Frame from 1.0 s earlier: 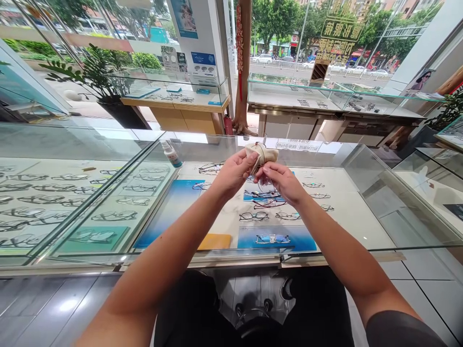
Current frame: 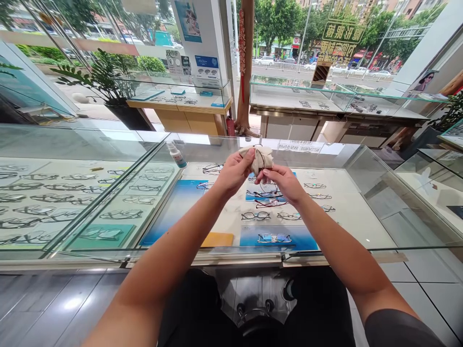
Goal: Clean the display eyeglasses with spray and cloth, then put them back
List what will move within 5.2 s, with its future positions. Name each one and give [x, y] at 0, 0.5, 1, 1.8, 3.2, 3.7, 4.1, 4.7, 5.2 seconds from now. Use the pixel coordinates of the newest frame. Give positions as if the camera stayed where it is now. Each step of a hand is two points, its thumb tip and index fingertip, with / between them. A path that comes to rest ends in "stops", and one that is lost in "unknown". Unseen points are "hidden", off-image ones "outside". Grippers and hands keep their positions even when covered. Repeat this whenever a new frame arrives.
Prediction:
thin red-framed eyeglasses: [260, 167] [262, 167] [263, 164] [262, 170] [270, 161] [272, 157] [271, 154] [273, 154] [284, 148]
beige cleaning cloth: [259, 158] [258, 154] [261, 154] [257, 157] [263, 173] [265, 169] [260, 166] [265, 167] [259, 161]
left hand: [259, 149]/[261, 161] [267, 157]/[262, 156] [267, 166]/[265, 156] [265, 156]/[262, 160] [271, 160]/[267, 173] [281, 179]/[272, 171] [274, 161]/[272, 165] [279, 171]/[274, 169] [254, 144]/[261, 153]
right hand: [262, 170]/[259, 181] [259, 172]/[255, 180] [267, 167]/[262, 175] [259, 173]/[257, 182] [270, 161]/[260, 164] [273, 157]/[263, 159] [271, 160]/[259, 161] [274, 158]/[263, 156] [282, 152]/[273, 152]

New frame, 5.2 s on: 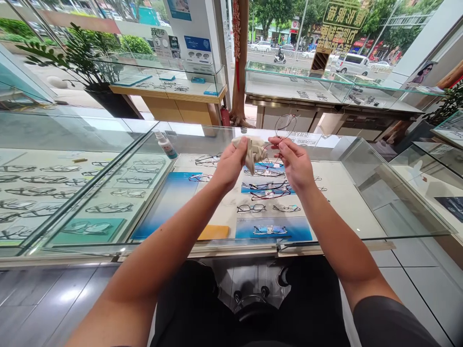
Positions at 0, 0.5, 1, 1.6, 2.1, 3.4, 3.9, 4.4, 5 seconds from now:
thin red-framed eyeglasses: [279, 138] [267, 144] [261, 154] [265, 151] [266, 146] [288, 139] [284, 141] [282, 141] [263, 155]
beige cleaning cloth: [253, 152] [249, 150] [249, 149] [248, 149] [251, 151] [186, 134] hidden hidden [173, 157]
left hand: [248, 134]/[256, 143] [248, 131]/[256, 139] [263, 151]/[269, 150] [246, 128]/[257, 137] [262, 156]/[263, 151] [201, 143]/[193, 144] [209, 151]/[201, 152] [218, 139]/[219, 122] [265, 169]/[259, 138]
right hand: [277, 142]/[268, 143] [272, 148]/[264, 154] [260, 158]/[258, 168] [271, 151]/[265, 157] [263, 157]/[253, 150] [283, 145]/[278, 134] [279, 148]/[272, 139] [277, 148]/[271, 155] [274, 161]/[271, 172]

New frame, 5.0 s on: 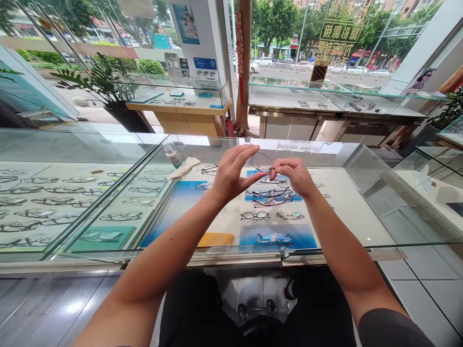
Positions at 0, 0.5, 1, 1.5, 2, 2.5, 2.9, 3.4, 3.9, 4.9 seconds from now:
thin red-framed eyeglasses: [265, 164] [263, 160] [257, 148] [258, 148] [260, 147] [255, 145] stops
left hand: [267, 176]/[261, 148] [264, 170]/[254, 149] [252, 155]/[235, 138] [255, 155]/[237, 139] [254, 153]/[235, 142] [245, 150]/[230, 139] stops
right hand: [276, 169]/[273, 179] [279, 162]/[269, 169] [280, 158]/[282, 144] [273, 159]/[282, 146] [276, 156]/[285, 145] [272, 159]/[277, 143] stops

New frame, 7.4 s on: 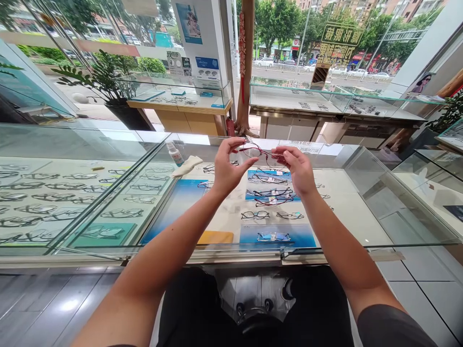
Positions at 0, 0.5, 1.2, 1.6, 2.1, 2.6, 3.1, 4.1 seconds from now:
thin red-framed eyeglasses: [260, 153] [261, 158] [265, 169] [265, 165] [208, 151] [194, 158] [214, 150] [257, 168]
left hand: [259, 159]/[245, 142] [265, 167]/[255, 148] [263, 171]/[257, 150] [201, 132]/[198, 128] [190, 160]/[186, 154] [195, 167]/[189, 163] [185, 144]/[159, 139] [220, 167]/[219, 169]
right hand: [282, 153]/[276, 150] [270, 165]/[270, 168] [264, 169]/[265, 171] [267, 169]/[267, 171] [219, 160]/[221, 163] [204, 166]/[202, 168] [215, 155]/[215, 161] [256, 167]/[255, 168]

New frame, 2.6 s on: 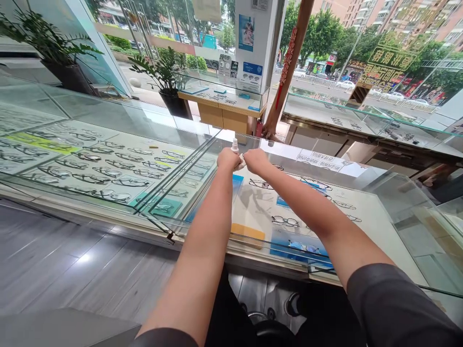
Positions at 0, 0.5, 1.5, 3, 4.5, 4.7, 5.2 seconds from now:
thin red-framed eyeglasses: [245, 154] [271, 152] [310, 176] [302, 173] [309, 165] [304, 162] [304, 161]
left hand: [242, 163]/[237, 157] [241, 141]/[222, 133] [270, 167]/[269, 169] [273, 170]/[270, 170] [312, 165]/[302, 167] [305, 163]/[297, 164] [307, 162]/[297, 163]
right hand: [252, 163]/[249, 165] [271, 157]/[269, 162] [311, 175]/[308, 175] [308, 178]/[307, 179] [312, 168]/[312, 168] [321, 165]/[319, 165] [316, 168]/[316, 170]

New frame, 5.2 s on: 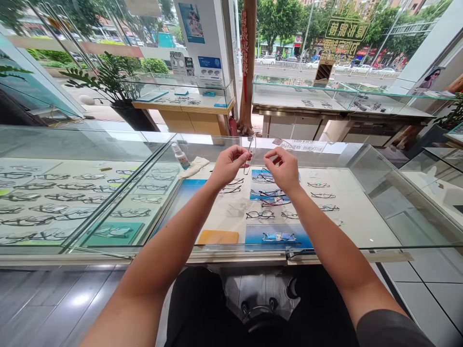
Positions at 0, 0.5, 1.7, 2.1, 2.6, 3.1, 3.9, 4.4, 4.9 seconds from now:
thin red-framed eyeglasses: [252, 154] [258, 158] [241, 154] [255, 156] [259, 157] [257, 158] [265, 158] stops
left hand: [252, 154]/[247, 157] [260, 160]/[254, 163] [244, 146]/[237, 150] [258, 157]/[252, 161] [262, 161]/[257, 164] [257, 160]/[250, 163] [177, 142]/[171, 128] [160, 144]/[152, 138] unknown
right hand: [266, 159]/[267, 161] [258, 159]/[262, 160] [263, 167]/[267, 166] [264, 170]/[271, 165] [262, 170]/[270, 167] [251, 166]/[252, 164] [261, 160]/[260, 161] stops

